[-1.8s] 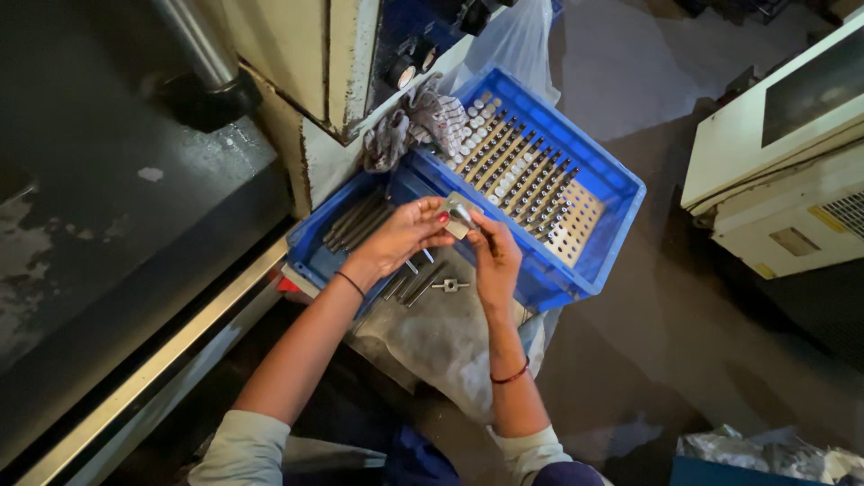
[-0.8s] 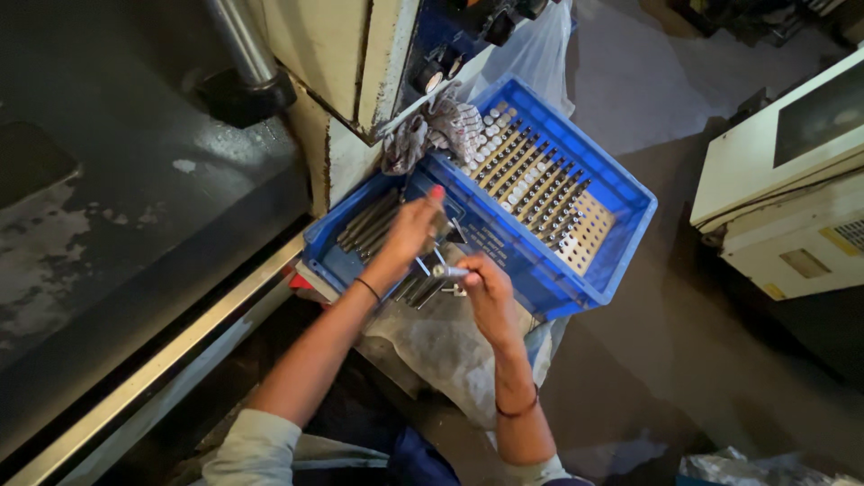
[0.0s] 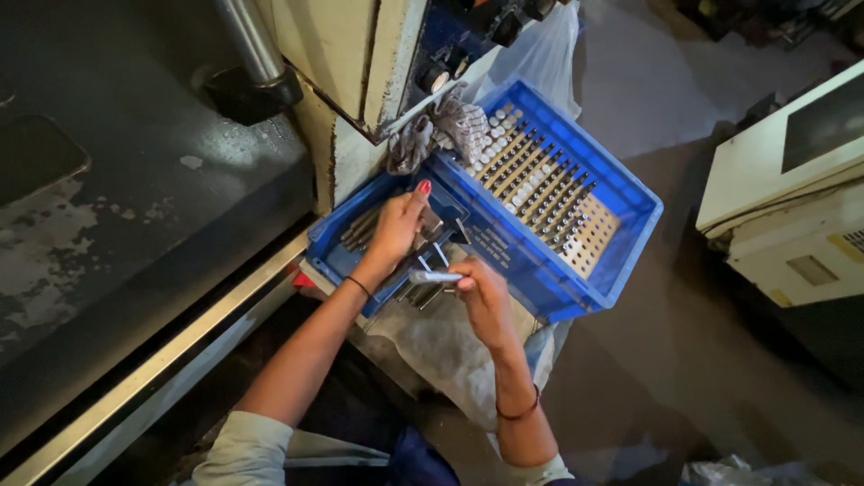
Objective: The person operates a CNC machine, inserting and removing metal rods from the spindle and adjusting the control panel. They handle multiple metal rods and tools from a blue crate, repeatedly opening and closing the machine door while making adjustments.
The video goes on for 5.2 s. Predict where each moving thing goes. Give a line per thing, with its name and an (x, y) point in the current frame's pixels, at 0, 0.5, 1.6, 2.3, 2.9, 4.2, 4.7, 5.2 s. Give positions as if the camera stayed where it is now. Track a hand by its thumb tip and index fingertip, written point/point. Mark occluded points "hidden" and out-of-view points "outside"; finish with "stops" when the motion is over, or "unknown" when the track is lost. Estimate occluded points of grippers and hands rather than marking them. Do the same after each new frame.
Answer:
shiny machined metal rod: (437, 277) (429, 241) (597, 203) (579, 210) hidden hidden hidden hidden
small metal gauge block: (427, 225) (441, 239) hidden hidden hidden hidden hidden hidden
left hand: (429, 188)/(429, 219) (445, 207)/(439, 236) (455, 229)/(469, 219) (466, 213)/(496, 194) outside outside outside outside
right hand: (461, 270)/(451, 271) (449, 252)/(446, 267) (614, 181)/(623, 179) (599, 178)/(597, 171) unknown

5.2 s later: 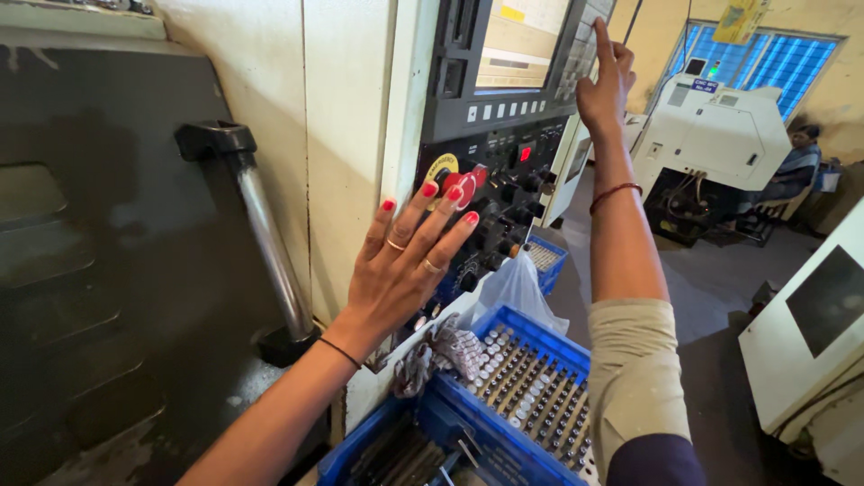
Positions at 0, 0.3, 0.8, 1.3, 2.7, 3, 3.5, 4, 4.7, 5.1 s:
left hand: (443, 240)/(473, 214) (440, 240)/(472, 216) (435, 239)/(472, 216) (442, 240)/(475, 218) (435, 239)/(473, 212) (434, 240)/(471, 214) (438, 239)/(471, 211) (431, 262)/(469, 241) (305, 335)/(302, 293) (337, 378)/(305, 328)
right hand: (584, 73)/outside (588, 74)/outside (586, 76)/(600, 2) (587, 83)/(599, 14) (540, 164)/(537, 108) (543, 161)/(537, 109) (556, 164)/(539, 126) (530, 254)/(529, 229) (301, 348)/(320, 304) (378, 415)/(374, 377)

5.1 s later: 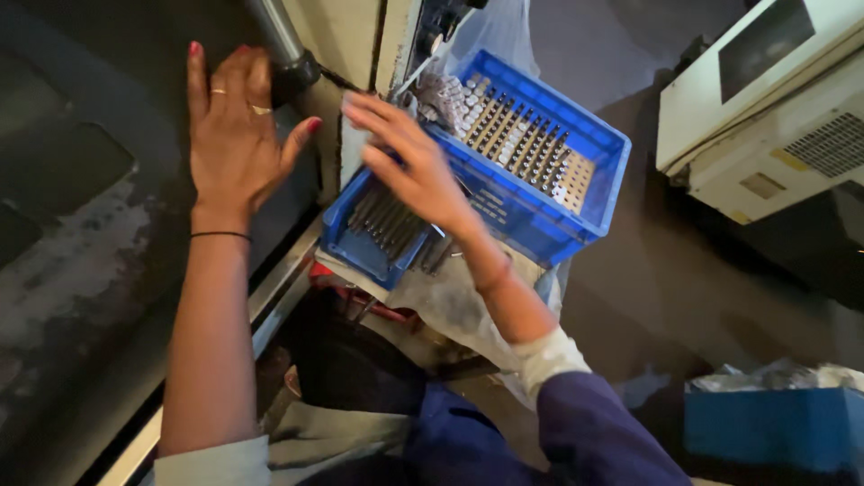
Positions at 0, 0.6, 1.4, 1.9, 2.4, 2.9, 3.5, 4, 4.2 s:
dark unmachined metal rod: hidden (454, 257) (482, 247) stops
left hand: (315, 121)/(259, 57) (292, 141)/(259, 74) (279, 150)/(248, 83) (283, 149)/(247, 79) (419, 259)/(417, 219) (406, 267)/(405, 237) stops
right hand: (375, 156)/(364, 115) (458, 266)/(447, 261) (482, 243)/(485, 229) (482, 239)/(483, 228) (484, 239)/(487, 231) (483, 238)/(486, 231) (479, 240)/(481, 232) (484, 237)/(485, 237) (490, 237)/(489, 238)

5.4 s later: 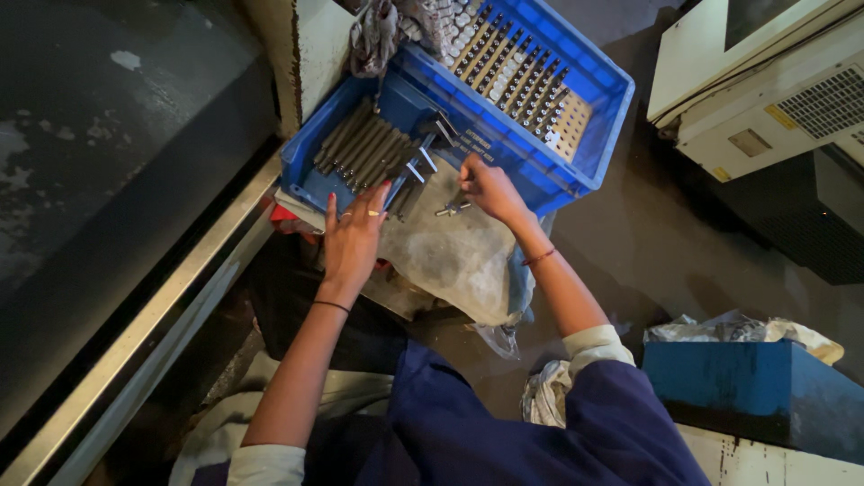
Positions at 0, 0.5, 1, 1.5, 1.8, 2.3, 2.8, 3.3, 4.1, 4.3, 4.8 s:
dark unmachined metal rod: (460, 194) (459, 193) (459, 226) hidden hidden hidden hidden hidden hidden hidden hidden
left hand: (384, 215)/(384, 183) (384, 214)/(383, 183) (384, 211)/(385, 181) (329, 124)/(319, 70) outside outside outside outside outside outside outside
right hand: (465, 190)/(466, 176) (462, 189)/(462, 177) (465, 251)/(466, 236) (418, 191)/(409, 183) (378, 126)/(369, 116) outside outside outside outside outside outside

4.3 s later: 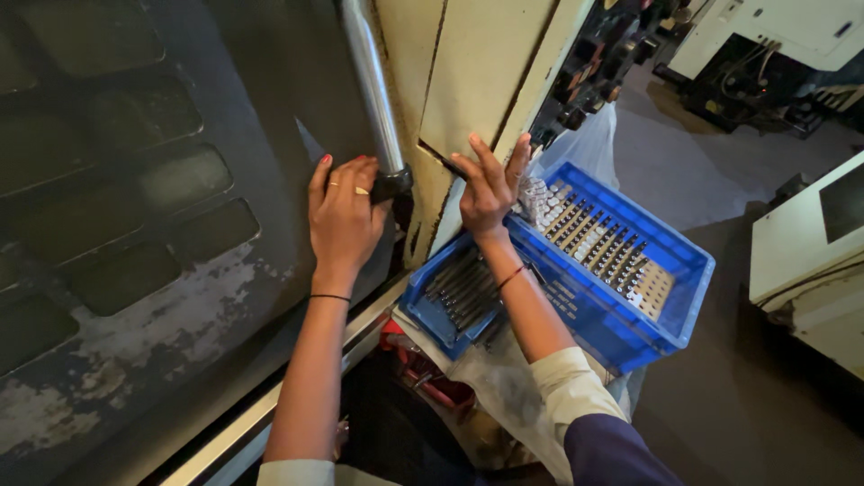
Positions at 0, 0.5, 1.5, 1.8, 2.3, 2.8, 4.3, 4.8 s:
dark sliding machine door with steel handle: (173, 223) (173, 223) (173, 223) (173, 223) (173, 223) (167, 233) (191, 235) (166, 240)
left hand: (385, 200)/(375, 165) (385, 202)/(372, 167) (384, 200)/(374, 167) (384, 198)/(375, 166) (383, 201)/(374, 166) (383, 193)/(372, 163) (374, 167)/(341, 141) (344, 180)/(311, 164)
right hand: (479, 166)/(458, 155) (477, 167)/(456, 162) (479, 170)/(457, 164) (479, 171)/(458, 164) (475, 169)/(457, 165) (472, 170)/(453, 164) (499, 147)/(482, 139) (495, 148)/(483, 144)

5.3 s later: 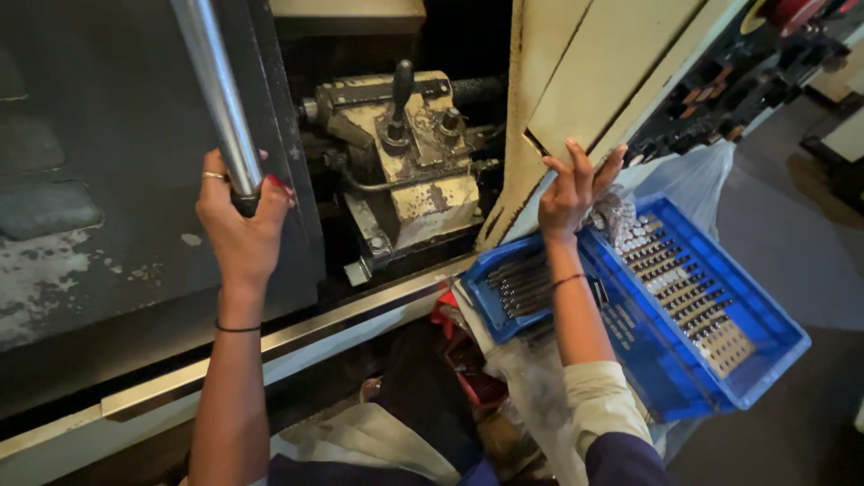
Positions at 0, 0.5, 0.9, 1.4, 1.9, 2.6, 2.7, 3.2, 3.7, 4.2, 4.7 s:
dark sliding machine door with steel handle: (128, 196) (126, 198) (130, 195) (113, 204) (90, 204) outside outside outside stops
left hand: (273, 176)/(260, 154) (257, 179)/(242, 153) (246, 179)/(192, 142) (247, 182)/(173, 132) (255, 187)/(166, 117) outside outside (189, 211)/(180, 178) (186, 110)/(197, 108) (233, 106)/(234, 102) (231, 111)/(209, 109)
right hand: (564, 172)/(549, 164) (561, 175)/(545, 167) (556, 174)/(540, 166) (472, 201)/(458, 198) (423, 215)/(407, 206) (379, 228)/(364, 221) (378, 228)/(363, 223) (399, 222)/(387, 216) (648, 181)/(658, 172) (640, 183)/(649, 175) (654, 176)/(663, 177)

